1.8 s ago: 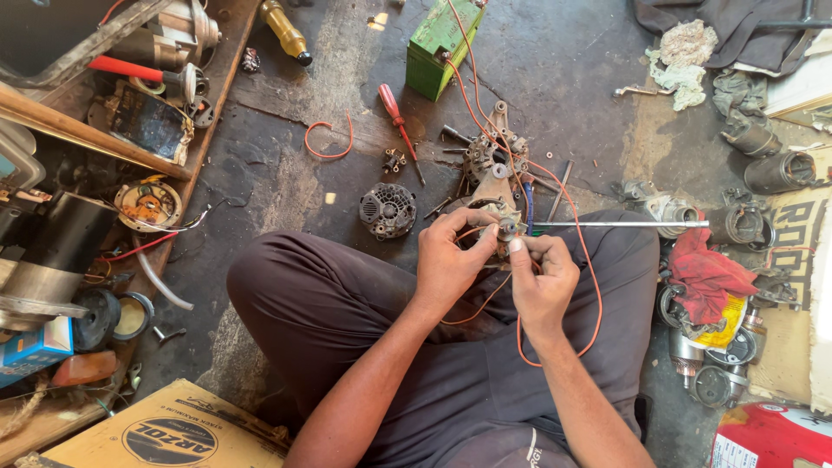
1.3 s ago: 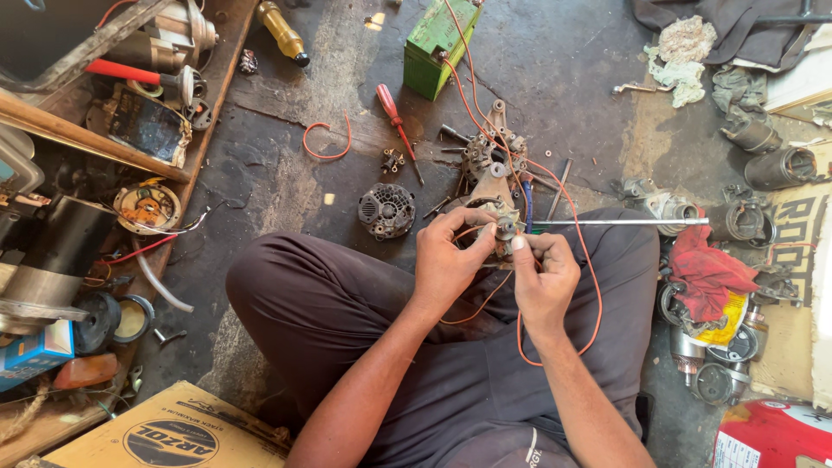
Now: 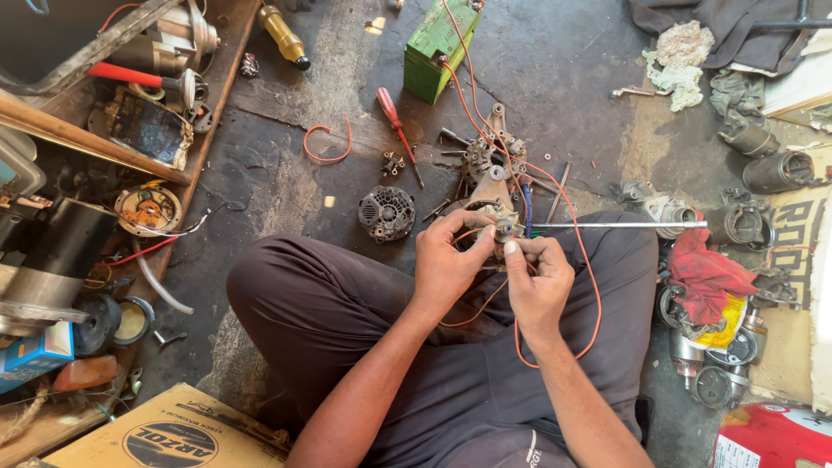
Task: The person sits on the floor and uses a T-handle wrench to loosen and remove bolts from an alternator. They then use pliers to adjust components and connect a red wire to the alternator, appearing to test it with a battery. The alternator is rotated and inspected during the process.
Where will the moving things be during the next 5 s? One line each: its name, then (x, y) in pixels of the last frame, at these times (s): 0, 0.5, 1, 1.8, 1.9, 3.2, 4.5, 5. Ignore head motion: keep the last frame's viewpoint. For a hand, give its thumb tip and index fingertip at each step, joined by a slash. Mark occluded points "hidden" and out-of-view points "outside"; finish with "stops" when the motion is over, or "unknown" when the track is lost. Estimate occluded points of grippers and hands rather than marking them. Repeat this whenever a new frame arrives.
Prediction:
long red wire: (580, 239) (579, 238) (579, 237) (578, 237) (580, 238) (578, 237) (574, 217) (578, 231)
thin orange-brown wire: (484, 307) (483, 307) (483, 307) (483, 307) (484, 308) (483, 307) (482, 307) (405, 269)
left hand: (491, 229)/(489, 221) (490, 229)/(489, 221) (491, 231)/(489, 223) (490, 230)/(489, 222) (490, 230)/(489, 222) (490, 229)/(488, 221) (489, 228)/(487, 222) (323, 89)/(305, 75)
right hand: (511, 244)/(515, 248) (512, 244)/(517, 248) (515, 243)/(518, 246) (506, 246)/(510, 249) (509, 245)/(513, 246) (517, 241)/(519, 246) (545, 231)/(543, 238) (651, 257)/(661, 246)

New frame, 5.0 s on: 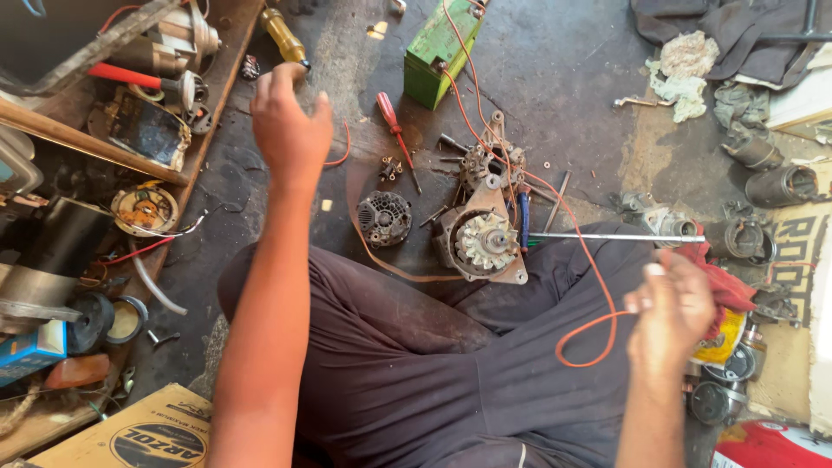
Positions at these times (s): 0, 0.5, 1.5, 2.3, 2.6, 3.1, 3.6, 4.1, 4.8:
grey alternator housing with stator: (491, 164) (498, 168) (416, 123) (527, 243) (521, 246) (500, 229) (500, 233) (527, 255) (484, 205)
long red wire: (580, 239) (583, 221) (638, 96) (549, 120) stops
thin orange-brown wire: (403, 274) (381, 256) stops
left hand: (327, 91)/(310, 77) (491, 201)/(480, 131) (404, 175)/(383, 81) (461, 213)/(560, 222) (454, 210)/(562, 231) (421, 213)/(534, 198) (420, 208)/(536, 204) (449, 239)/(537, 205) (433, 197)/(474, 173)
right hand: (653, 268)/(663, 257) (631, 277)/(637, 265) (687, 184)/(709, 163) (560, 265)/(593, 233) (555, 285)/(595, 244) (550, 313)/(582, 285) (509, 303)/(517, 278) (527, 318)/(617, 251) (516, 268)/(554, 199)

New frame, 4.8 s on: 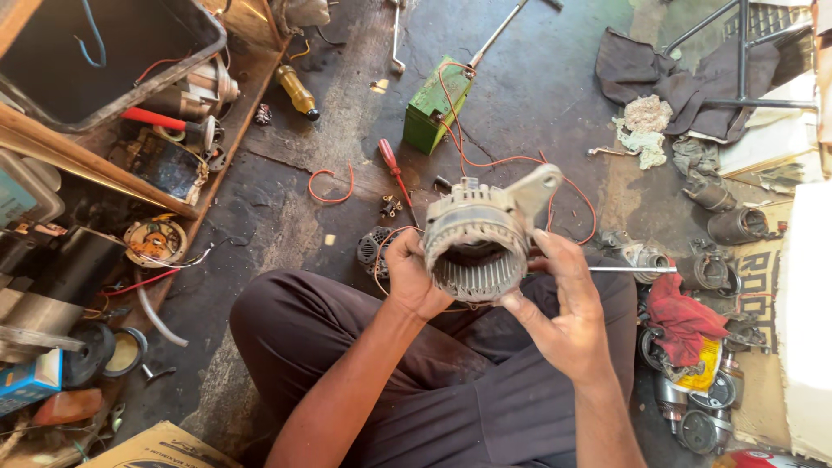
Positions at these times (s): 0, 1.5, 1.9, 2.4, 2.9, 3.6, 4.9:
grey alternator housing with stator: (477, 241) (519, 267) (529, 260) (538, 253) (491, 262) (493, 263) (493, 272)
left hand: (427, 236)/(464, 215) (446, 250)/(523, 235) (457, 253)/(514, 233) (472, 234)/(510, 223) (445, 218)/(492, 221) (441, 214)/(494, 213) (452, 233)/(485, 216)
right hand: (506, 300)/(538, 237) (567, 314)/(584, 237) (584, 297)/(587, 230) (565, 284)/(595, 227) (497, 344)/(513, 313) (467, 309)/(523, 214) (469, 330)/(542, 232)

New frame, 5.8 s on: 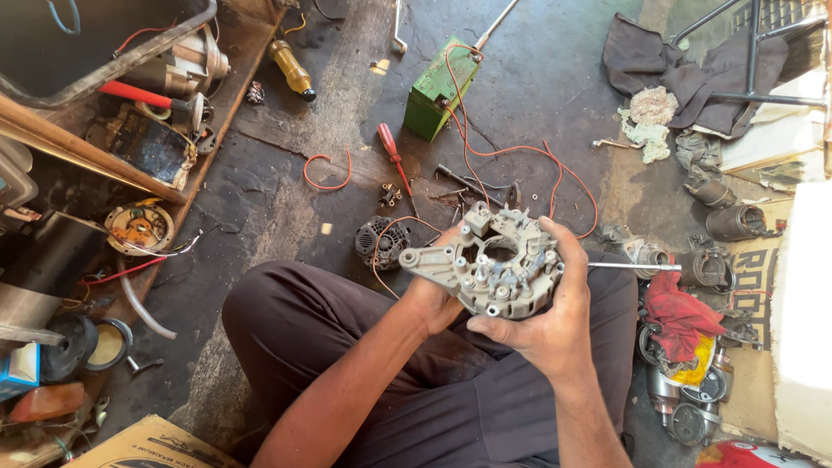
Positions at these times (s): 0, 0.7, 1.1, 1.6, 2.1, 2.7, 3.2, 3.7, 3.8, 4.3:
grey alternator housing with stator: (502, 261) (517, 255) (514, 259) (509, 259) (503, 263) stops
left hand: (462, 225)/(494, 223) (450, 220)/(497, 203) (493, 283)/(493, 209) (482, 284)/(496, 209) (463, 264)/(498, 207) (471, 271)/(502, 214) (474, 288)/(497, 212) (473, 284)/(494, 209) (478, 288)/(488, 206) (493, 307)/(487, 209)
right hand: (475, 331)/(547, 221) (551, 278)/(567, 212) (520, 297)/(567, 218) (491, 322)/(563, 223) (490, 314)/(559, 225) (530, 288)/(561, 217) (531, 302)/(560, 237) (522, 297)/(557, 219) (511, 295)/(550, 218) (529, 303)/(530, 256)

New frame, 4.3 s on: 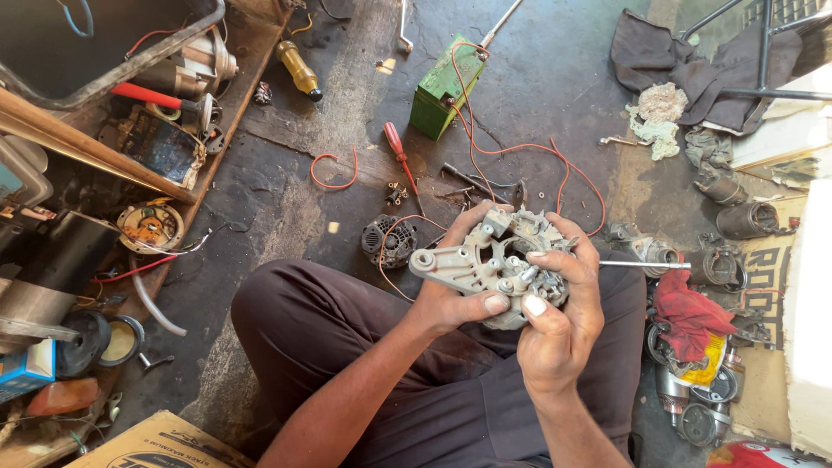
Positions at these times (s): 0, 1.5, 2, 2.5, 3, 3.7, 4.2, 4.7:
grey alternator housing with stator: (510, 265) (508, 265) (496, 264) (511, 275) (479, 272) (461, 282) (473, 290) (483, 283)
left hand: (500, 305)/(493, 207) (512, 311)/(500, 209) (444, 242)/(493, 218) (476, 272)/(511, 221) (433, 266)/(483, 224) (410, 239)/(468, 239) (424, 245)/(487, 243) (437, 243)/(498, 235)
right hand: (536, 302)/(537, 254) (553, 300)/(531, 263) (576, 265)/(573, 221) (563, 281)/(558, 243) (529, 288)/(524, 244) (530, 288)/(506, 260) (540, 303)/(526, 264) (539, 302)/(538, 245)

